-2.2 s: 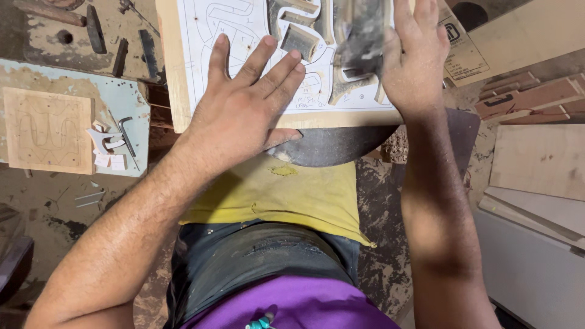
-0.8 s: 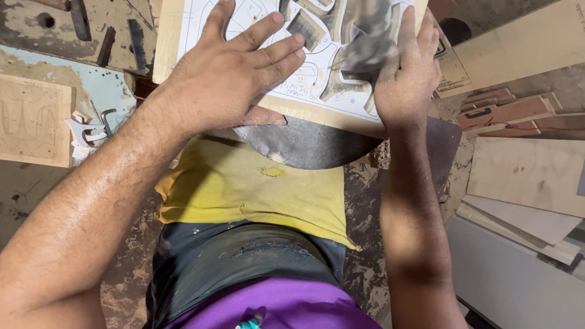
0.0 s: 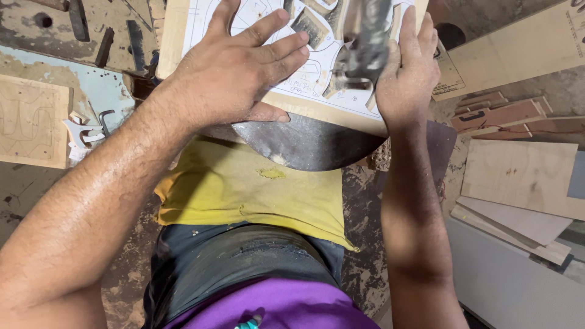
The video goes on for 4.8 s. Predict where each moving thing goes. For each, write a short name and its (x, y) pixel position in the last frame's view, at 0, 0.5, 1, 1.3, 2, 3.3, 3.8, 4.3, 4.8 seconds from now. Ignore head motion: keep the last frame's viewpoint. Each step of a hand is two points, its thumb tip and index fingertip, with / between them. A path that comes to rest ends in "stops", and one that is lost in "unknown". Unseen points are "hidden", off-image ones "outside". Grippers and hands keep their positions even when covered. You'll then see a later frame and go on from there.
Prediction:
wooden board with paper pattern and cutouts: (294, 23) (295, 23) (297, 23) (298, 24) (294, 20) (286, 13) (282, 7) (281, 4) (272, 6)
left hand: (277, 126)/(305, 52) (281, 123)/(306, 50) (287, 119)/(308, 46) (287, 118)/(308, 45) (291, 117)/(304, 43) (299, 110)/(295, 34) (302, 106)/(292, 31) (304, 103)/(291, 27) (296, 109)/(290, 28)
right hand: (397, 48)/(400, 23) (399, 47)/(412, 1) (396, 31)/(413, 0) (396, 25)/(409, 2) (391, 23)/(394, 11) outside outside outside (297, 96)/(364, 64)

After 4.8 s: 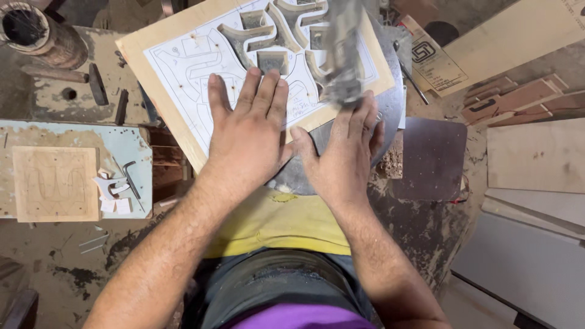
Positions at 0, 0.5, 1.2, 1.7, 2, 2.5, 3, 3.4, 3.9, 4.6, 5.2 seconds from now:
wooden board with paper pattern and cutouts: (261, 66) (263, 67) (268, 122) (271, 123) (272, 123) (274, 124) (276, 122) (285, 124) (300, 124) (330, 132) (329, 129)
left hand: (296, 146)/(279, 80) (294, 161)/(277, 82) (276, 101)/(268, 56) (293, 99)/(277, 33) (295, 97)/(275, 33) (295, 93)/(272, 31) (294, 89)/(270, 29) (295, 94)/(274, 25) (298, 103)/(302, 40) (309, 116)/(263, 66) (305, 111)/(265, 60)
right hand: (296, 134)/(351, 96) (299, 129)/(354, 82) (333, 126)/(326, 60) (341, 105)/(329, 62) (353, 103)/(336, 82) (355, 106)/(341, 80) (355, 106)/(337, 85) (358, 102)/(334, 79) (348, 88)/(344, 60) (328, 83)/(331, 65) (339, 80)/(338, 73)

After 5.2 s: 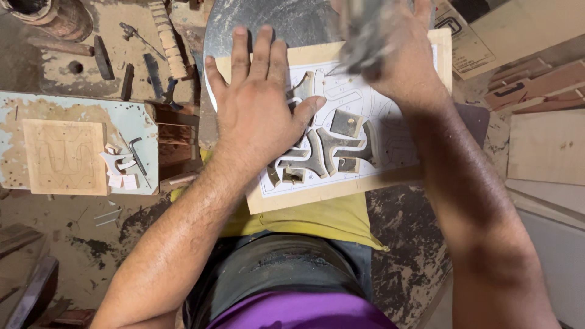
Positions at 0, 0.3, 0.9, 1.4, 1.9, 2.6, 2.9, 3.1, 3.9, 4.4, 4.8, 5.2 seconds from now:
wooden board with paper pattern and cutouts: (340, 119) (338, 123) (338, 121) (341, 119) (342, 118) (323, 39) (293, 103) (300, 104) (308, 99) (307, 104) (311, 110) (313, 109)
left hand: (315, 99)/(273, 42) (317, 102)/(273, 46) (316, 101)/(270, 45) (315, 97)/(270, 41) (315, 97)/(270, 40) (289, 80)/(248, 22) (258, 111)/(211, 60) (267, 81)/(212, 15) (280, 79)/(231, 14) (280, 82)/(234, 4) (276, 79)/(248, 43) (285, 75)/(237, 13)
right hand: (354, 63)/(352, 56) (335, 64)/(359, 0) (346, 46)/(346, 6) (349, 44)/(347, 15) (340, 49)/outside (378, 14)/outside (420, 2)/outside (413, 9)/(403, 17) (437, 86)/(402, 81) (409, 129)/(394, 105) (410, 138)/(403, 118) (412, 141)/(401, 123)

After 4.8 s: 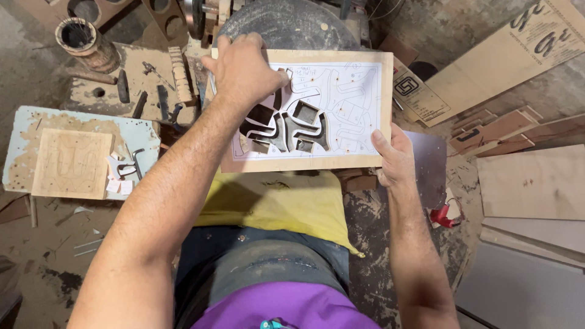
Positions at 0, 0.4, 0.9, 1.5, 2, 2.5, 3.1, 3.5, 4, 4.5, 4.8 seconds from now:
wooden board with paper pattern and cutouts: (303, 110) (305, 111) (306, 110) (307, 111) (310, 102) (315, 85) (313, 94) (330, 77) (327, 71) (378, 80) (399, 128)
small white Y-shaped wooden cutout: hidden hidden hidden hidden hidden hidden (96, 200) (104, 189) (105, 172) (121, 168) (121, 168)
left hand: (280, 82)/(263, 60) (286, 83)/(257, 45) (286, 99)/(263, 46) (289, 97)/(263, 43) (220, 27)/(207, 10) (287, 109)/(285, 99) (99, 194)/(103, 195) (105, 188)/(94, 189) (103, 185)/(90, 174) (70, 244)/(68, 240) (102, 210)/(100, 210)
right hand: (376, 132)/(371, 122) (378, 132)/(369, 124) (380, 131)/(370, 121) (385, 131)/(375, 121) (392, 136)/(373, 128) (386, 137)/(364, 125) (366, 139)/(361, 137) (380, 124)/(369, 124) (372, 124)/(364, 123) (397, 132)/(384, 120) (395, 163)/(391, 160)

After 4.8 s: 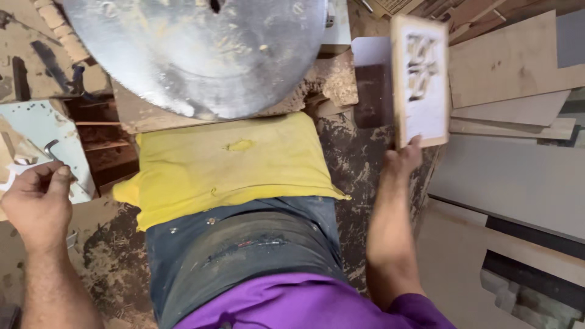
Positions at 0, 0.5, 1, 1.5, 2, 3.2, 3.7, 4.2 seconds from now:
wooden board with paper pattern and cutouts: (422, 80) (446, 129) (427, 120) stops
black Allen key: (52, 152) (52, 152) (52, 152) (52, 152) (52, 152) (52, 152) (90, 93) (108, 133)
small metal blade clamp: hidden hidden hidden hidden hidden (273, 130) (262, 125) (208, 89)
left hand: (65, 172)/(64, 171) (217, 103)/(213, 96) (298, 58)/(301, 49) (301, 44)/(304, 38) (259, 89)/(254, 85) (147, 124)/(138, 119) (155, 111)/(150, 114) (215, 134)/(218, 132)
right hand: (411, 125)/(406, 121) (426, 167)/(431, 164) (320, 74)/(329, 48) (309, 70)/(311, 54) (304, 106)/(304, 104) (280, 134)/(283, 128) (266, 127)/(269, 122) (204, 95)/(201, 104)

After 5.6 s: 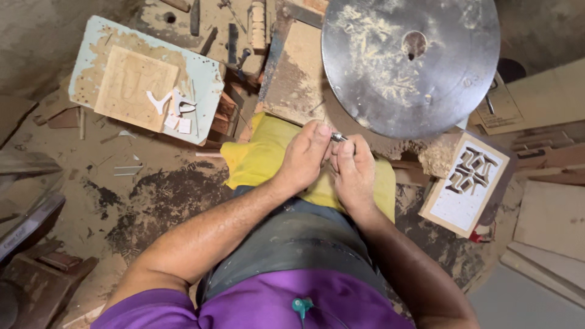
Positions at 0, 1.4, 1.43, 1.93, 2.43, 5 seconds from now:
black Allen key: (346, 139) (412, 65) (412, 63) (434, 87) stops
small metal blade clamp: (335, 137) (306, 135) (305, 135) (326, 178) (234, 148) (384, 138)
thin broken saw blade piece: hidden (315, 125) (314, 124) (342, 173) hidden hidden
left hand: (327, 127)/(330, 144) (305, 143)/(298, 148) (304, 143)/(297, 148) (316, 183)/(314, 186) (244, 172)/(238, 157) unknown
right hand: (343, 141)/(338, 151) (401, 83)/(418, 72) (402, 86)/(419, 71) (355, 170)/(357, 165) (445, 262)/(453, 255) (368, 127)/(383, 137)

